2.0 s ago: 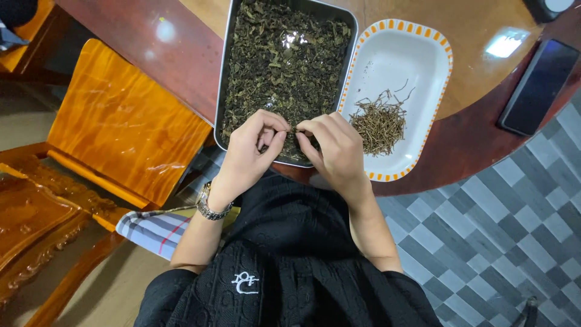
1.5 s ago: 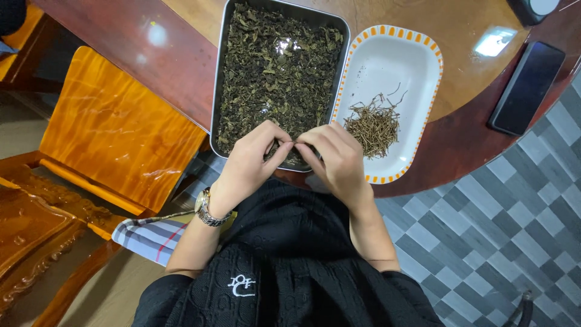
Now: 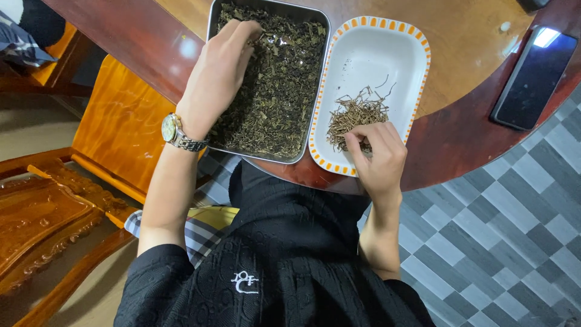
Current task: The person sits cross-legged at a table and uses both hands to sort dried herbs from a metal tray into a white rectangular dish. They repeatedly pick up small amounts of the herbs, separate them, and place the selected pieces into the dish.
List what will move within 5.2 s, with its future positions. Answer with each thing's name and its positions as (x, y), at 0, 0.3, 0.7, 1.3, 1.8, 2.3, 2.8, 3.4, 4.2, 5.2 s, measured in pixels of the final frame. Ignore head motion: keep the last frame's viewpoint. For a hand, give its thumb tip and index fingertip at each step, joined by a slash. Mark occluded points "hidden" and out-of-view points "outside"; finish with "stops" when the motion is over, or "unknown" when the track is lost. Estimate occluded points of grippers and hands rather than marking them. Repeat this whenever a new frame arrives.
left hand: (247, 47)/(259, 32) (258, 87)/(251, 70) (250, 53)/(258, 51) (282, 118)/(279, 119) (286, 137)/(281, 145) (263, 103)/(255, 62) (239, 84)/(246, 78) (253, 88)/(248, 85) (235, 94)/(247, 90) (258, 116)/(259, 118)
right hand: (350, 130)/(352, 137) (349, 130)/(351, 136) (351, 129)/(351, 137) (311, 138)/(319, 126) (321, 139)/(325, 144) (335, 139)/(343, 150) (337, 135)/(340, 144) (336, 135)/(338, 142) (335, 136)/(337, 143) (279, 133)/(287, 130)

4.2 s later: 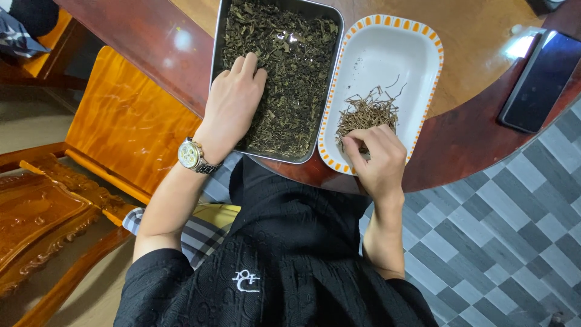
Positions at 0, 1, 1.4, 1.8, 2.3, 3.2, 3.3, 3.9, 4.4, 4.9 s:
dried herb sprig: hidden hidden (271, 122) (269, 123) (275, 125) (287, 134) hidden hidden hidden hidden
left hand: (243, 89)/(255, 85) (269, 112)/(270, 114) (266, 123)/(266, 123) (264, 124)/(264, 128) (267, 124)/(266, 126) (282, 131)/(277, 135) (276, 127)/(267, 129) (255, 90)/(250, 87) (250, 81)/(250, 86) (274, 126)/(274, 126)
right hand: (347, 134)/(349, 141) (292, 130)/(299, 127) (269, 123)/(272, 115) (266, 123)/(270, 120) (280, 120)/(282, 121) (290, 130)/(295, 132) (300, 129)/(305, 133) (366, 125)/(368, 138) (357, 126)/(361, 136) (292, 134)/(296, 124)

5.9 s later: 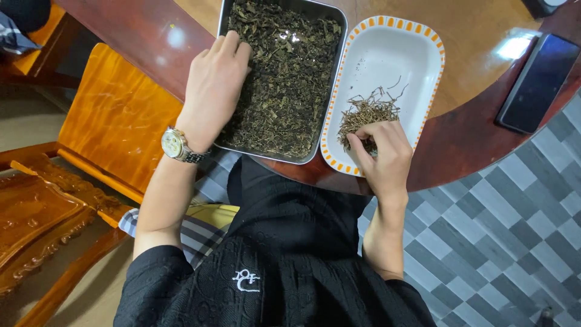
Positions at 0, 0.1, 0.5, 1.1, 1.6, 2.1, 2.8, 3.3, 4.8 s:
left hand: (241, 63)/(240, 63) (245, 67)/(242, 63) (232, 66)/(242, 68) (229, 65)/(241, 61) (277, 64)/(263, 44) (281, 45)/(267, 21) (270, 42)/(269, 32) (257, 25)/(261, 24) (291, 111)/(284, 115)
right hand: (350, 131)/(359, 138) (351, 131)/(359, 137) (353, 130)/(357, 137) (352, 131)/(356, 136) (351, 130)/(356, 137) (352, 130)/(356, 135) (351, 129)/(356, 135) (352, 130)/(356, 135) (333, 139)/(336, 140)

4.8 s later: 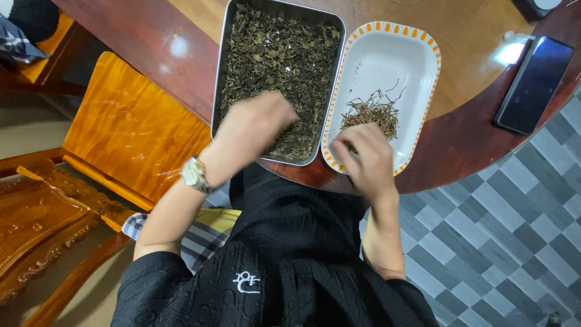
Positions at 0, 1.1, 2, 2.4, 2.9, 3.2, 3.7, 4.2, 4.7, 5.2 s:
left hand: (291, 113)/(285, 117) (262, 72)/(265, 65) (273, 89)/(265, 87) (312, 154)/(297, 152) (288, 106)/(279, 99) (298, 120)/(310, 72) (292, 76)/(283, 73) (310, 82)/(283, 63) (285, 89)/(293, 94) (291, 94)/(298, 95)
right hand: (332, 140)/(336, 141) (354, 136)/(357, 137) (355, 137)/(356, 139) (306, 152)/(313, 151) (353, 137)/(357, 140) (368, 141)/(371, 142) stops

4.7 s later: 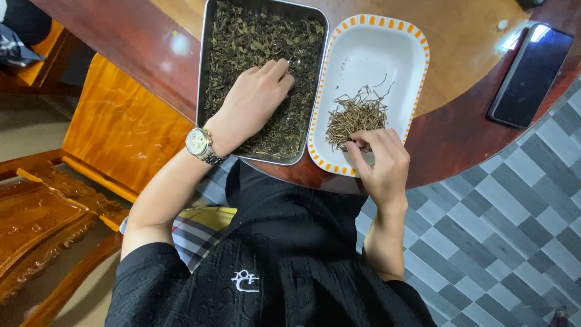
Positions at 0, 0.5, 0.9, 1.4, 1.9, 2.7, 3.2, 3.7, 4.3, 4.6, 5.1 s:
left hand: (270, 88)/(278, 93) (276, 93)/(284, 93) (261, 82)/(271, 80) (284, 95)/(278, 92) (274, 74)/(268, 81) (257, 82)/(271, 79) (270, 112)/(271, 99) (255, 109)/(258, 73) (234, 101)/(257, 86) (257, 60)/(268, 53) (246, 143)/(266, 86)
right hand: (352, 137)/(353, 141) (350, 139)/(355, 139) (354, 141)/(357, 143) (352, 142)/(354, 142) (351, 143)/(355, 142) (351, 142)/(354, 143) (346, 141)/(350, 140) (345, 142)/(348, 143) (343, 144)/(346, 145) stops

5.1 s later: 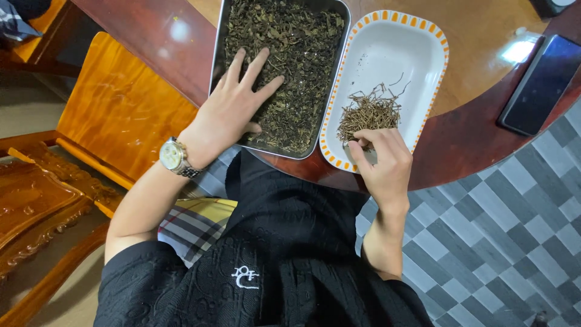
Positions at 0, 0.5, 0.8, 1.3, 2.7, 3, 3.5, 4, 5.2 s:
left hand: (256, 133)/(282, 75) (273, 69)/(283, 66) (275, 48)/(298, 21) (274, 55)/(283, 52) (281, 53)/(287, 58) (282, 54)/(285, 61) (264, 62)/(280, 62) (293, 141)/(290, 139) (247, 124)/(234, 97)
right hand: (354, 138)/(357, 138) (356, 139)/(360, 138) (357, 138)/(360, 137) (356, 138)/(359, 139) (359, 139)/(360, 141) (357, 140)/(360, 140) (358, 140)/(360, 140) (297, 141)/(304, 136) (272, 118)/(276, 117)

